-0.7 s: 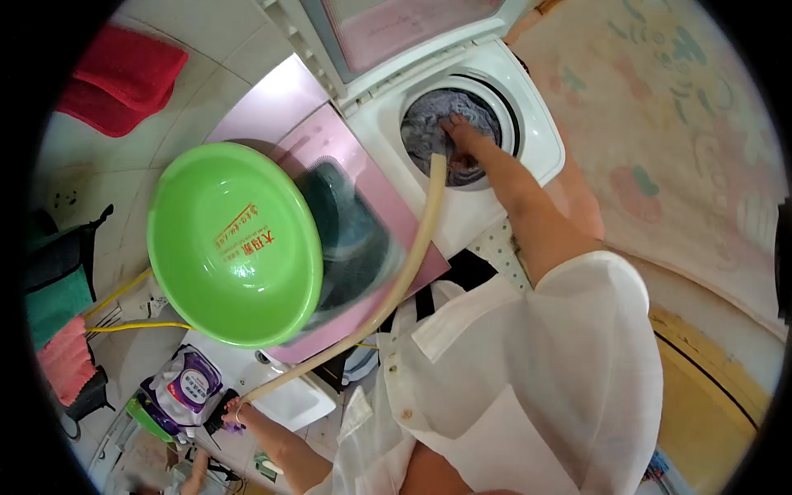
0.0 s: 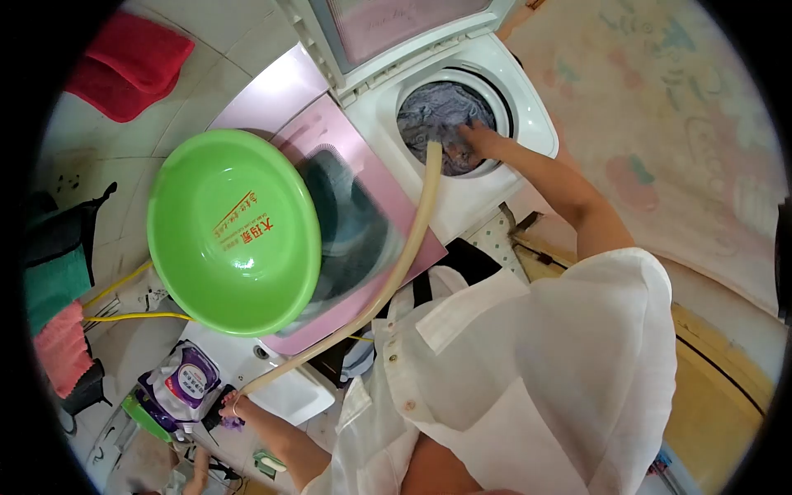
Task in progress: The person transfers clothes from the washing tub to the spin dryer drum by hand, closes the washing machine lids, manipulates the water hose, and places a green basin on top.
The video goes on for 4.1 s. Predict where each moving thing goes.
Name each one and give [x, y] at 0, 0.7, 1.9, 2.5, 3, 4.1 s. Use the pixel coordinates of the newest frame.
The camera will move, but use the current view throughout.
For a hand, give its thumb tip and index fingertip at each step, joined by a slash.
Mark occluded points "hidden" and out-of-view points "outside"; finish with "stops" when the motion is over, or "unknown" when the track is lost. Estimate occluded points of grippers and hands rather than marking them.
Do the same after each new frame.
grey-blue wet clothes: [439, 118] [441, 116] [444, 119] [442, 119] [446, 119] [436, 174]
beige water hose: [377, 304] [377, 306] [367, 296] [379, 306] [383, 303] [346, 306]
right hand: [469, 163]/[451, 128] [426, 132]/[419, 116] [466, 171]/[454, 151] [464, 163]/[461, 119] [417, 132]/[406, 112] [290, 196]/[296, 174]

